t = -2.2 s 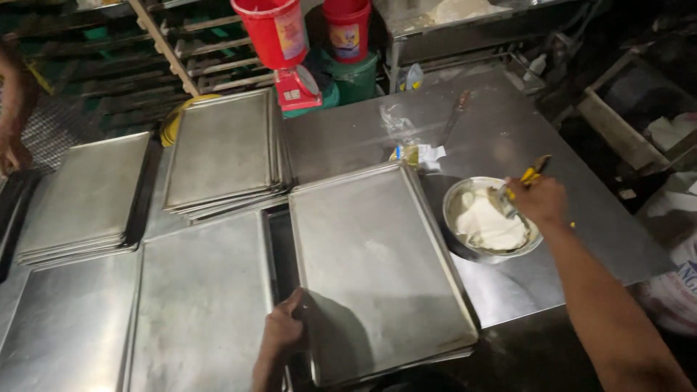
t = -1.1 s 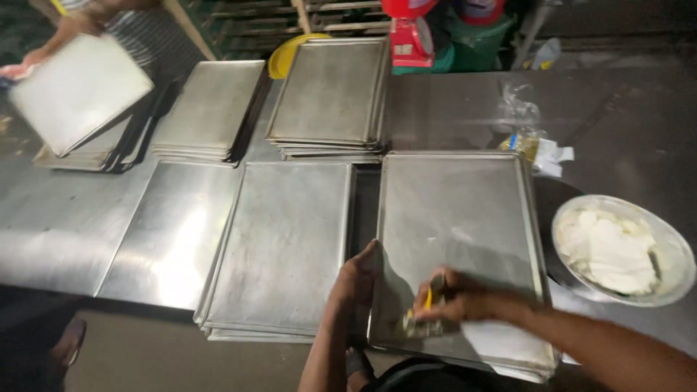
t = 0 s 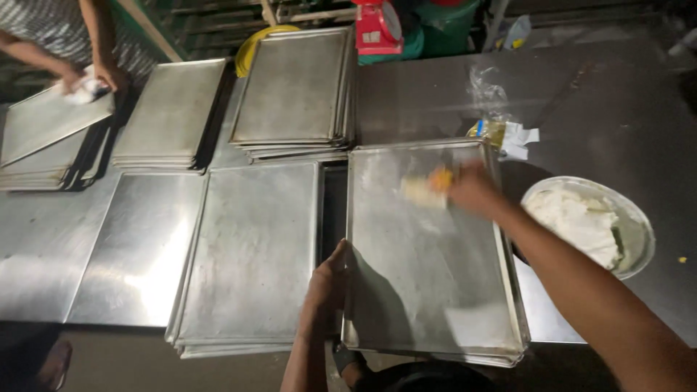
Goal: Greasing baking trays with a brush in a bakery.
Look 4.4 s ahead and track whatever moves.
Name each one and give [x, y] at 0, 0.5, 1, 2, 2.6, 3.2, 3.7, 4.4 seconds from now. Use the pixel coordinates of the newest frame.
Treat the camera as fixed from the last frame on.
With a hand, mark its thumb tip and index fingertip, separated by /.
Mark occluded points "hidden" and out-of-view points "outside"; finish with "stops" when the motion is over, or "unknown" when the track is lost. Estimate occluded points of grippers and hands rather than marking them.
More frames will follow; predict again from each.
yellow-handled brush: [436, 183] [486, 250] [387, 156] [350, 253] [290, 249] [279, 243] [281, 246] [621, 217]
metal baking tray: [428, 245] [428, 245] [428, 245] [250, 263] [245, 252] [243, 250] stops
left hand: [347, 270]/[344, 240] [348, 271]/[341, 240] [347, 253]/[338, 233] [183, 279]/[182, 264] [200, 303]/[169, 299] [210, 334]/[232, 332] [208, 331]/[238, 324] [339, 272]/[336, 252]
right hand: [434, 186]/[436, 181] [484, 254]/[487, 234] [378, 156]/[395, 162] [344, 244]/[347, 246] [284, 238]/[293, 240] [276, 233]/[282, 234] [277, 238]/[282, 241] [604, 205]/[614, 227]

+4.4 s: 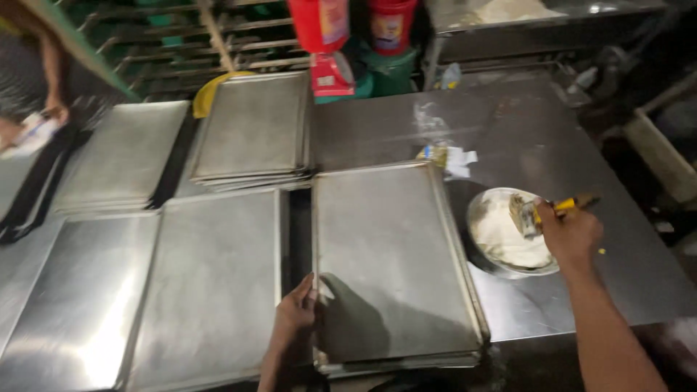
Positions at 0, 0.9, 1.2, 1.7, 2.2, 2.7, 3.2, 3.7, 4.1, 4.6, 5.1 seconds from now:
yellow-handled brush: [550, 211] [390, 232] [359, 309] [354, 207] [377, 167] [440, 337] [394, 174] [423, 270] [422, 279] [516, 263] [537, 204]
metal baking tray: [390, 259] [390, 259] [390, 259] [390, 259] [390, 259] [390, 259] [390, 259] [347, 268] [215, 286] stops
left hand: [315, 291]/[311, 272] [320, 286]/[318, 266] [309, 301]/[302, 265] [315, 277]/[310, 259] [309, 287]/[305, 265] [310, 292]/[308, 268] [307, 290]/[308, 267] [269, 277]/[263, 260] [142, 311]/[140, 294] [216, 290]/[215, 279] [319, 285]/[311, 268]
right hand: [535, 202]/[547, 221] [386, 238]/[389, 239] [357, 308]/[358, 298] [348, 183]/[354, 181] [370, 174]/[380, 171] [440, 341]/[432, 331] [388, 183]/[397, 183] [408, 278]/[415, 271] [410, 283]/[426, 278] [499, 257]/[508, 261] [526, 199]/[541, 212]

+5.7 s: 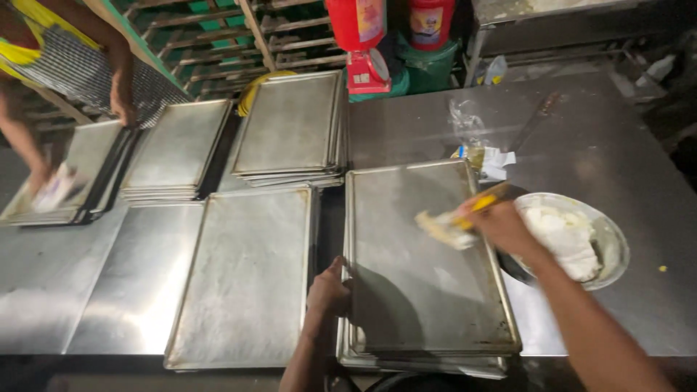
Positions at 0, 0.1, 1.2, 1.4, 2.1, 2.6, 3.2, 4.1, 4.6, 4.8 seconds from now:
yellow-handled brush: [463, 218] [412, 241] [419, 267] [436, 172] [447, 242] [398, 215] [481, 271] [426, 290] [579, 232] [575, 222]
metal baking tray: [425, 256] [425, 256] [425, 256] [425, 256] [425, 256] [425, 256] [406, 254] [248, 271] [243, 268] [243, 268]
left hand: [350, 280]/[340, 257] [350, 278]/[339, 258] [352, 281]/[350, 248] [347, 281]/[350, 248] [340, 259]/[340, 270] [338, 255]/[341, 272] [344, 273]/[340, 274] [188, 290]/[188, 272] [316, 289]/[315, 289] [336, 295]/[337, 291]
right hand: [464, 215]/[465, 216] [411, 248]/[418, 248] [422, 268]/[420, 259] [437, 183]/[444, 179] [458, 235]/[461, 226] [395, 213]/[402, 216] [475, 262]/[477, 265] [418, 288]/[433, 290] [565, 231]/[582, 252] [563, 218]/[584, 237]

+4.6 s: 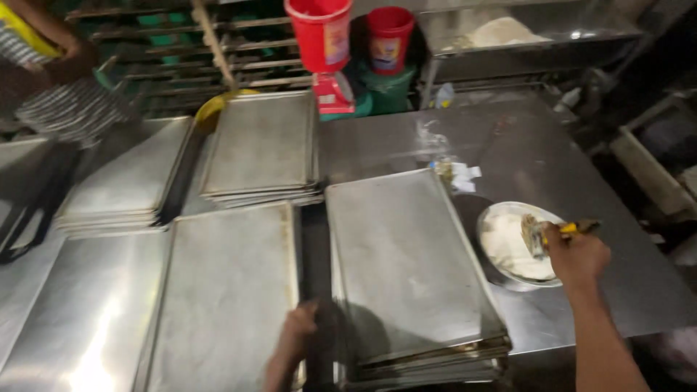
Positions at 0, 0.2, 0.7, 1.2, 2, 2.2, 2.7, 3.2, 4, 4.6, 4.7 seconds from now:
yellow-handled brush: [556, 231] [549, 223] [517, 221] [388, 325] [401, 253] [418, 176] [459, 278] [375, 260] [451, 285] [458, 285] [479, 286]
metal baking tray: [405, 261] [405, 261] [405, 261] [405, 261] [405, 261] [405, 261] [405, 261] [405, 261] [227, 315] [215, 310] [215, 310]
left hand: [311, 313]/[310, 313] [338, 315]/[338, 311] [341, 306]/[338, 305] [337, 308]/[329, 289] [331, 292]/[332, 287] [339, 299]/[334, 275] [344, 307]/[336, 281] [332, 305]/[325, 282] [154, 357]/[155, 330] [184, 333]/[186, 315] [258, 325]/[259, 299]
right hand: [544, 230]/[561, 249] [539, 220]/[558, 235] [505, 223]/[519, 233] [387, 332]/[387, 326] [403, 266]/[403, 262] [411, 190]/[427, 188] [456, 275]/[459, 259] [381, 269]/[378, 265] [446, 296]/[459, 293] [452, 284]/[460, 285] [472, 279]/[475, 281]

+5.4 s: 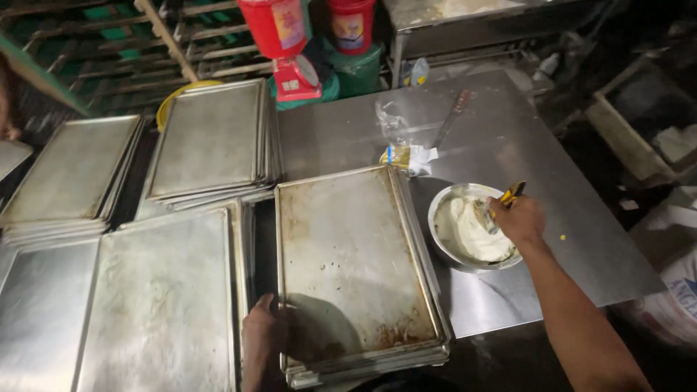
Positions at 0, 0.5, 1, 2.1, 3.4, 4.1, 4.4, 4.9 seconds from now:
yellow-handled brush: [500, 206] [377, 214] [314, 209] [412, 316] [389, 263] [213, 300] [197, 317] [406, 274]
brown-stained metal baking tray: [353, 264] [353, 264] [353, 264] [353, 264] [206, 296] [175, 308] [172, 308] [157, 309]
left hand: [283, 308]/[271, 294] [284, 293]/[288, 295] [288, 303]/[284, 275] [287, 296]/[277, 271] [130, 339]/[133, 315] [108, 320]/[109, 337] [111, 323]/[96, 333] [288, 303]/[276, 298]
right hand: [488, 202]/[505, 212] [373, 214]/[375, 212] [311, 213]/[324, 206] [410, 300]/[406, 291] [380, 266]/[393, 262] [204, 297]/[209, 298] [193, 312]/[200, 313] [397, 269]/[403, 269]

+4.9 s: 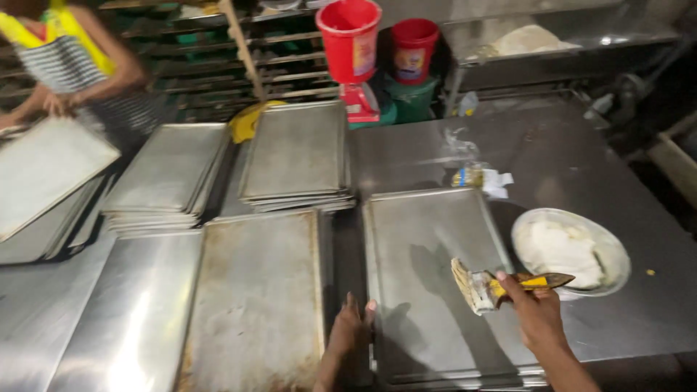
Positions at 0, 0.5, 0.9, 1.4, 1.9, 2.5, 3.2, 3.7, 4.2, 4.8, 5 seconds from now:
yellow-handled brush: [507, 286] [587, 231] [575, 236] [426, 287] [398, 194] [431, 216] [523, 349] [427, 193] [475, 257] [488, 277] [493, 273]
metal baking tray: [446, 283] [446, 283] [446, 283] [446, 283] [446, 283] [446, 283] [446, 283] [446, 283] [411, 287] [248, 304] [253, 305]
left hand: [373, 308]/[357, 304] [368, 314]/[368, 314] [370, 311]/[366, 308] [373, 314]/[359, 291] [372, 307]/[364, 285] [377, 311]/[366, 283] [375, 309]/[366, 279] [365, 305]/[360, 275] [334, 293]/[330, 293] [179, 341]/[175, 308] [191, 329]/[191, 308]
right hand: [499, 281]/[502, 282] [573, 230]/[589, 243] [569, 241]/[585, 246] [421, 306]/[419, 294] [392, 201]/[397, 198] [432, 220]/[440, 219] [528, 359]/[515, 349] [421, 195]/[432, 194] [466, 259]/[468, 255] [475, 276]/[498, 284] [484, 274]/[502, 277]

